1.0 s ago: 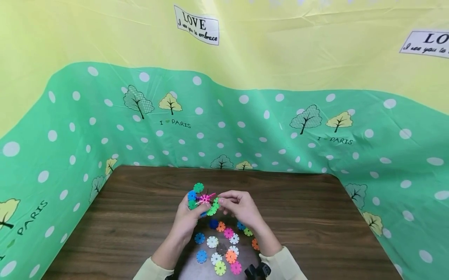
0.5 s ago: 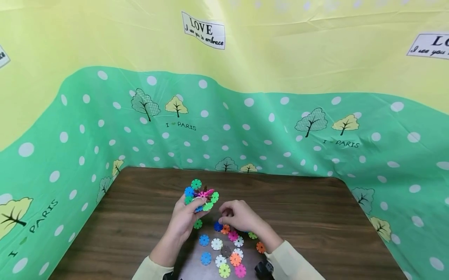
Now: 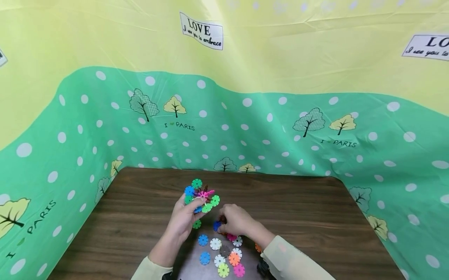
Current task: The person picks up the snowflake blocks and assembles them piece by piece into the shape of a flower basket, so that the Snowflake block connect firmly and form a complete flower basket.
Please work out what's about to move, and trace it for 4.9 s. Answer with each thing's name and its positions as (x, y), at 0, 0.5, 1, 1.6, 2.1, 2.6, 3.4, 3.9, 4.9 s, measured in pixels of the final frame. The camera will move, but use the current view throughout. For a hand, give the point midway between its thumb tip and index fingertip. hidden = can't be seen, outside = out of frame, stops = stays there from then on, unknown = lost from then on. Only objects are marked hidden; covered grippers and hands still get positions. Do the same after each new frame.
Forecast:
multicolored snowflake block assembly: (201, 197) (202, 199) (207, 202) (211, 206) (211, 205) (209, 206) (205, 202) stops
dark blue snowflake block: (217, 226) (220, 209) (225, 199) (224, 203) (223, 203) (222, 204) (217, 198) (216, 202) (218, 207)
orange snowflake block: (225, 228) (225, 228) (225, 228) (225, 228) (225, 228) (225, 228) (225, 228) (224, 229) (226, 200)
left hand: (209, 195) (210, 197) (214, 198) (220, 204) (219, 202) (217, 202) (211, 198) (210, 200) (214, 201)
right hand: (224, 228) (229, 212) (233, 198) (231, 202) (230, 201) (228, 202) (235, 221) (230, 229) (235, 201)

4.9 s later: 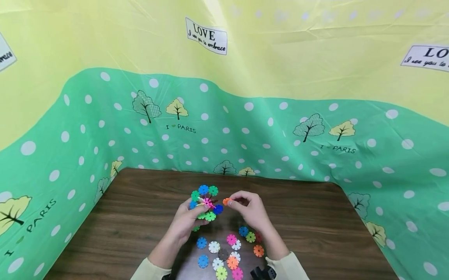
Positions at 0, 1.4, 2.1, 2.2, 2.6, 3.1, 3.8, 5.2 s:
multicolored snowflake block assembly: (206, 203) (210, 207) (210, 206) (211, 205) (213, 202) (217, 202) (219, 204) (212, 206)
orange snowflake block: (227, 202) (223, 204) (224, 204) (225, 204) (227, 201) (229, 200) (228, 200) (208, 193)
left hand: (214, 203) (216, 204) (212, 200) (211, 198) (207, 195) (215, 199) (220, 205) (213, 198)
right hand: (235, 204) (230, 204) (229, 205) (229, 204) (231, 202) (235, 200) (233, 203) (248, 231)

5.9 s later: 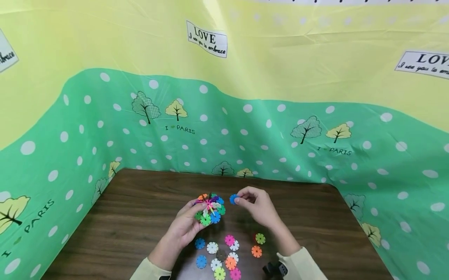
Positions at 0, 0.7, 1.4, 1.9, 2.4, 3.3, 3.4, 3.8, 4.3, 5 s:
light blue snowflake block: (234, 199) (222, 204) (222, 207) (221, 208) (218, 204) (218, 204) (219, 205) (219, 205) (220, 206) (221, 209)
yellow-green snowflake block: (260, 239) hidden hidden hidden hidden (260, 237) (260, 237) (261, 236) (243, 209) (229, 199)
right hand: (242, 202) (231, 203) (230, 206) (227, 208) (227, 205) (267, 235) (267, 237) (267, 236) (251, 211) (235, 199)

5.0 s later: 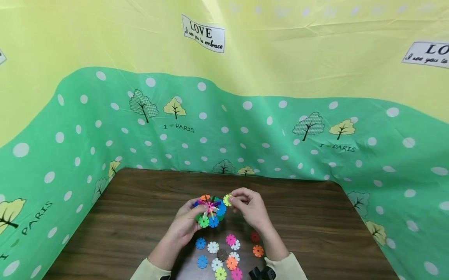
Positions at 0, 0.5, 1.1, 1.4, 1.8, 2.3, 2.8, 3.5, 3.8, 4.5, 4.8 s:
dark blue snowflake block: (197, 205) (200, 205) (200, 207) (201, 208) (205, 195) (202, 193) hidden hidden hidden hidden hidden
orange snowflake block: (205, 198) (208, 199) (209, 201) (210, 202) (215, 192) (214, 190) (213, 193) (214, 194) (214, 195) stops
light blue snowflake block: (221, 209) (225, 217) (226, 221) (226, 223) (224, 212) (218, 213) (212, 212) (207, 215) stops
yellow-green snowflake block: (227, 200) (226, 205) (226, 208) (226, 210) (227, 204) (222, 205) (218, 204) (216, 207) (217, 207) (217, 209) (218, 210)
red snowflake block: (255, 236) (255, 236) (255, 236) (255, 236) (255, 236) (255, 236) (255, 236) (255, 235) (254, 233) (228, 201) (225, 200)
right hand: (236, 199) (233, 203) (232, 208) (231, 209) (234, 200) (230, 203) (252, 215) (262, 238) (262, 235) (235, 203) (233, 201)

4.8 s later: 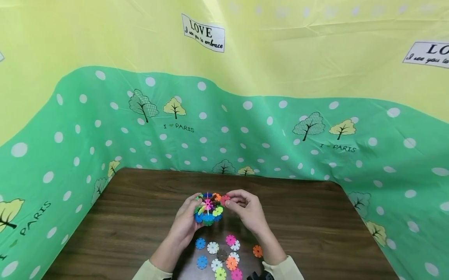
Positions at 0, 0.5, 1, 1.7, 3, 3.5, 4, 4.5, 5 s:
light blue snowflake block: (208, 218) (213, 222) (215, 223) (211, 215) (198, 211) (199, 213) (200, 215) (202, 218) (205, 220)
yellow-green snowflake block: (217, 211) (222, 214) (223, 217) (222, 210) (208, 208) (210, 210) (211, 213) (213, 216) (216, 220)
red snowflake block: (225, 200) (225, 202) (227, 204) (227, 201) (215, 199) (217, 201) (218, 204) (221, 208) (224, 212)
pink snowflake block: (231, 240) (231, 240) (231, 240) (231, 240) (231, 240) (230, 239) (230, 224) (228, 200) (227, 203)
right hand: (233, 201) (232, 204) (232, 207) (233, 201) (238, 227) (238, 243) (239, 225) (238, 201) (236, 201)

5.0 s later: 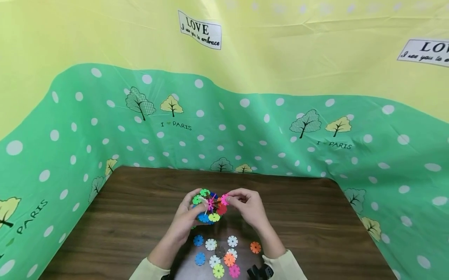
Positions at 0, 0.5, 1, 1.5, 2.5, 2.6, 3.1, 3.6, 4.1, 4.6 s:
orange snowflake block: hidden hidden hidden hidden hidden (219, 203) (217, 205) (217, 211) (219, 211) (220, 213)
light blue snowflake block: (203, 218) (206, 221) (203, 213) (200, 208) hidden hidden hidden hidden hidden hidden
yellow-green snowflake block: (214, 217) (217, 221) (213, 215) (209, 210) (203, 209) (200, 208) (197, 207) (197, 207) (200, 209) (203, 211)
red snowflake block: (222, 209) (224, 214) (222, 210) (218, 208) (213, 207) (211, 206) (207, 207) (207, 208) (210, 210) (212, 211)
pink snowflake block: (224, 200) (224, 204) (224, 201) (222, 199) (220, 199) (218, 198) (215, 199) (217, 203) (220, 204) (222, 206)
white snowflake block: (233, 241) (233, 241) (233, 241) (233, 241) (233, 241) (233, 241) (233, 241) (232, 241) (232, 227) (233, 197)
left hand: (210, 197) (214, 199) (209, 198) (208, 195) (205, 194) (203, 193) (201, 192) (204, 193) (209, 197) (210, 197)
right hand: (234, 198) (232, 202) (232, 199) (232, 198) (234, 201) (236, 204) (239, 234) (238, 241) (239, 228) (240, 200)

